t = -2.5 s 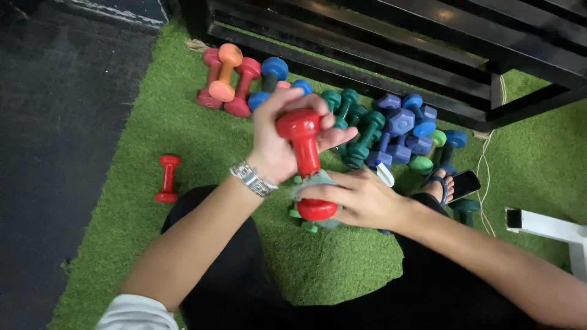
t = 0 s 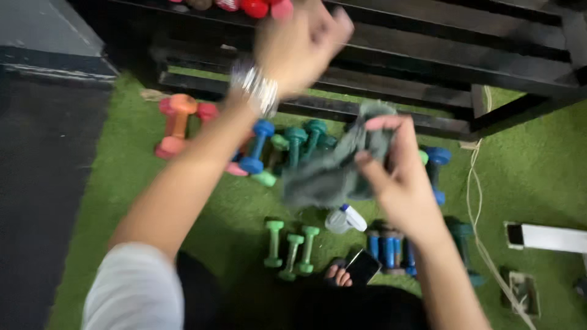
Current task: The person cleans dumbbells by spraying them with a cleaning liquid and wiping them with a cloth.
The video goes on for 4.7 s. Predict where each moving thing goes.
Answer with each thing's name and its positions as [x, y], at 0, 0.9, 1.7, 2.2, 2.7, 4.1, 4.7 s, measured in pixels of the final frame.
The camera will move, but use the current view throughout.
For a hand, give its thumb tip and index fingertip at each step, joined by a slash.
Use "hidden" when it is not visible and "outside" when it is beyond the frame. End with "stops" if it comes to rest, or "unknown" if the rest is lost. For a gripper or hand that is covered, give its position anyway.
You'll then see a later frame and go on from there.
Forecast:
grey-green cloth: [341, 167] [184, 226] [343, 203] [349, 190] [314, 183] [290, 231] [312, 184]
light green dumbbell: [273, 244] [273, 244] [273, 244] [277, 232] [295, 193] hidden [192, 288]
black smartphone: [362, 268] [367, 255] [356, 267] stops
right hand: [361, 160]/[366, 133] [347, 259]/[381, 279] [329, 193]/[335, 176] [368, 174]/[368, 160] [325, 193]/[317, 182] [245, 187]/[251, 196] [318, 155]/[308, 144]

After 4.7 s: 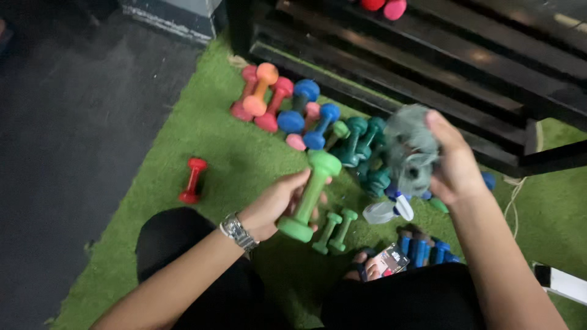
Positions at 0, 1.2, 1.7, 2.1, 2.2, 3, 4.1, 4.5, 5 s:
grey-green cloth: [410, 148] [368, 179] [345, 172] [318, 132] [311, 142] [333, 200] [352, 159] [339, 125] [339, 135]
light green dumbbell: [310, 196] [285, 200] [282, 213] stops
clear spray bottle with white and blue trigger: [386, 211] [386, 211] [386, 211] [387, 211] [381, 205] [381, 181] [385, 170] [392, 165] [392, 160]
left hand: [312, 175]/[328, 193] [287, 213]/[284, 210] [364, 153]/[356, 168] [334, 112]/[327, 107] [332, 96]/[312, 113] [336, 146]/[339, 136] [334, 146]/[325, 176] [326, 123]/[308, 124] [313, 115]/[298, 123]
right hand: [428, 122]/[414, 117] [365, 202]/[366, 173] [440, 187]/[430, 168] [377, 221]/[404, 194] [380, 206]/[392, 201] [363, 171]/[350, 171] [375, 143]/[382, 144] [373, 139]/[382, 142] [369, 136]/[377, 139]

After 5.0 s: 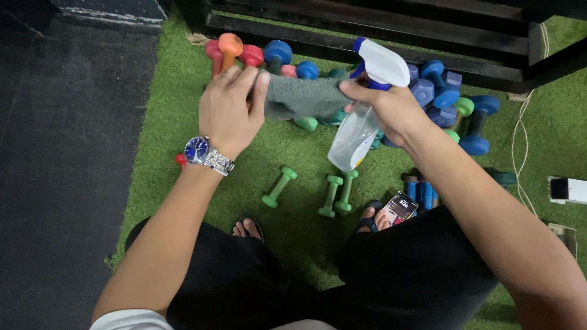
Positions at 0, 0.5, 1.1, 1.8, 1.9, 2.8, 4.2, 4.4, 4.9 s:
grey-green cloth: [305, 97] [292, 104] [302, 106] [310, 104] [314, 94] [305, 118] [292, 92] stops
clear spray bottle with white and blue trigger: [363, 112] [361, 111] [375, 115] [344, 115] [343, 117] [359, 113] [345, 131] [345, 134] [353, 126]
left hand: [269, 82]/[258, 95] [265, 83]/[251, 75] [272, 109]/[277, 91] [324, 99]/[313, 92] [328, 109]/[312, 88] [307, 98]/[309, 95] [280, 70]/[286, 63] [277, 66]/[283, 58] [266, 73]/[286, 65]
right hand: [338, 90]/[348, 91] [339, 95]/[340, 76] [343, 105]/[346, 100] [319, 89]/[325, 87] [322, 83]/[326, 84] [329, 116]/[327, 101] [311, 116]/[315, 123] [311, 119]/[315, 128] [316, 105]/[328, 117]

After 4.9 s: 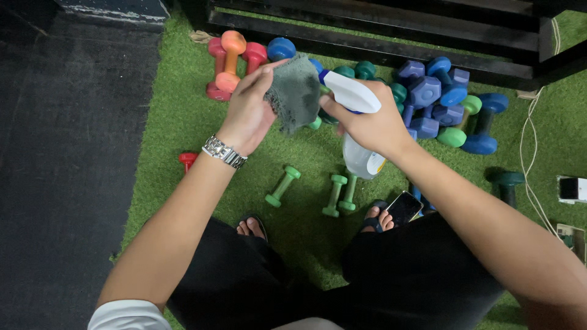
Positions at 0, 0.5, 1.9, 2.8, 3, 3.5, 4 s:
grey-green cloth: [294, 92] [292, 89] [281, 83] [271, 76] [271, 76] [272, 77] [275, 80]
clear spray bottle with white and blue trigger: [360, 126] [365, 124] [358, 143] [367, 151] [371, 148] [377, 144] [368, 147]
left hand: [271, 72]/[291, 64] [268, 73]/[287, 61] [253, 61]/[272, 54] [237, 55]/[261, 50] [238, 56]/[260, 51] [240, 57]/[260, 51] [245, 60]/[264, 55]
right hand: [322, 105]/[334, 118] [330, 99]/[336, 112] [315, 133]/[332, 143] [323, 141]/[338, 149] [329, 135]/[352, 145] [337, 127]/[361, 139] [325, 135]/[344, 148]

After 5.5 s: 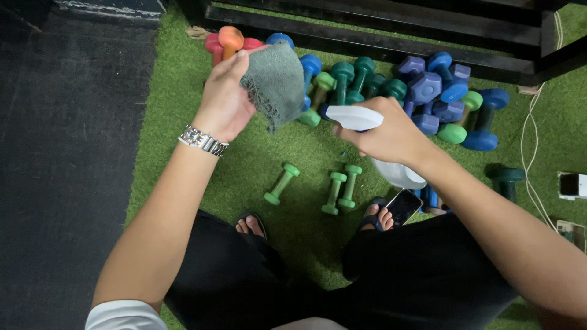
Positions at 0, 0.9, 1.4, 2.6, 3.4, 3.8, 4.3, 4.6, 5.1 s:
grey-green cloth: [274, 83] [290, 96] [291, 122] [319, 144] [393, 109] [384, 70] [361, 88] [331, 71] [345, 68]
light green dumbbell: [282, 183] [282, 183] [282, 183] [282, 183] [287, 177] [324, 106] [328, 115] [311, 126] [321, 94]
clear spray bottle with white and blue trigger: [381, 147] [380, 128] [386, 114] [397, 172] stops
left hand: [245, 60]/[269, 57] [269, 70]/[293, 68] [291, 91]/[296, 88] [331, 127]/[340, 122] [296, 183]/[292, 183] [334, 102]/[334, 96] [340, 125]/[334, 112] [336, 106]/[334, 115] [346, 100]/[331, 97]
right hand: [338, 134]/[357, 147] [343, 110]/[356, 126] [370, 106]/[371, 94] [339, 162]/[338, 139] [387, 106]/[384, 104] [393, 60]/[394, 68] [391, 70]/[369, 81] [357, 86]/[339, 67] [350, 43]/[348, 54]

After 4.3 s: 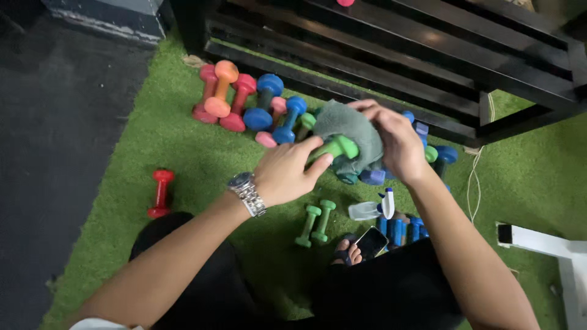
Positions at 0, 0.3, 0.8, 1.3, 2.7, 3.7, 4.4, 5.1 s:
grey-green cloth: [350, 133] [328, 116] [336, 115] [345, 121] [374, 126] [321, 161] [307, 167] [308, 166]
light green dumbbell: [323, 151] [309, 159] [321, 133] [332, 146] [316, 143] [302, 147] [302, 146] [303, 151]
left hand: [331, 161]/[324, 150] [329, 145]/[324, 153] [337, 141]/[323, 137] [354, 149]/[335, 162] [321, 126]/[319, 137] [303, 131]/[305, 143] [303, 127]/[302, 139] [299, 123]/[295, 137]
right hand: [376, 123]/[356, 129] [349, 131]/[334, 113] [344, 97]/[339, 104] [349, 121]/[341, 122] [385, 102]/[369, 102] [321, 172]/[303, 146] [310, 181]/[308, 167] [314, 177]/[304, 162]

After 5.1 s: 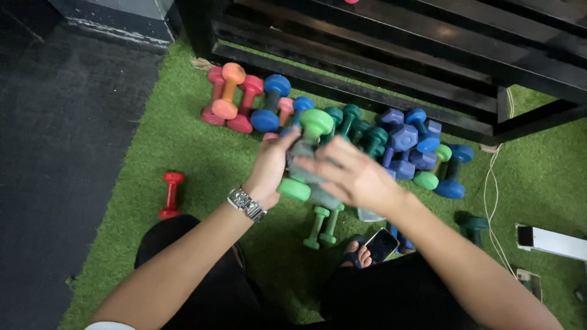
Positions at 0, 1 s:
grey-green cloth: [310, 170] [319, 154]
left hand: [301, 125]/[298, 139] [300, 139]/[305, 151]
right hand: [316, 181]/[306, 165] [321, 167]/[320, 159]

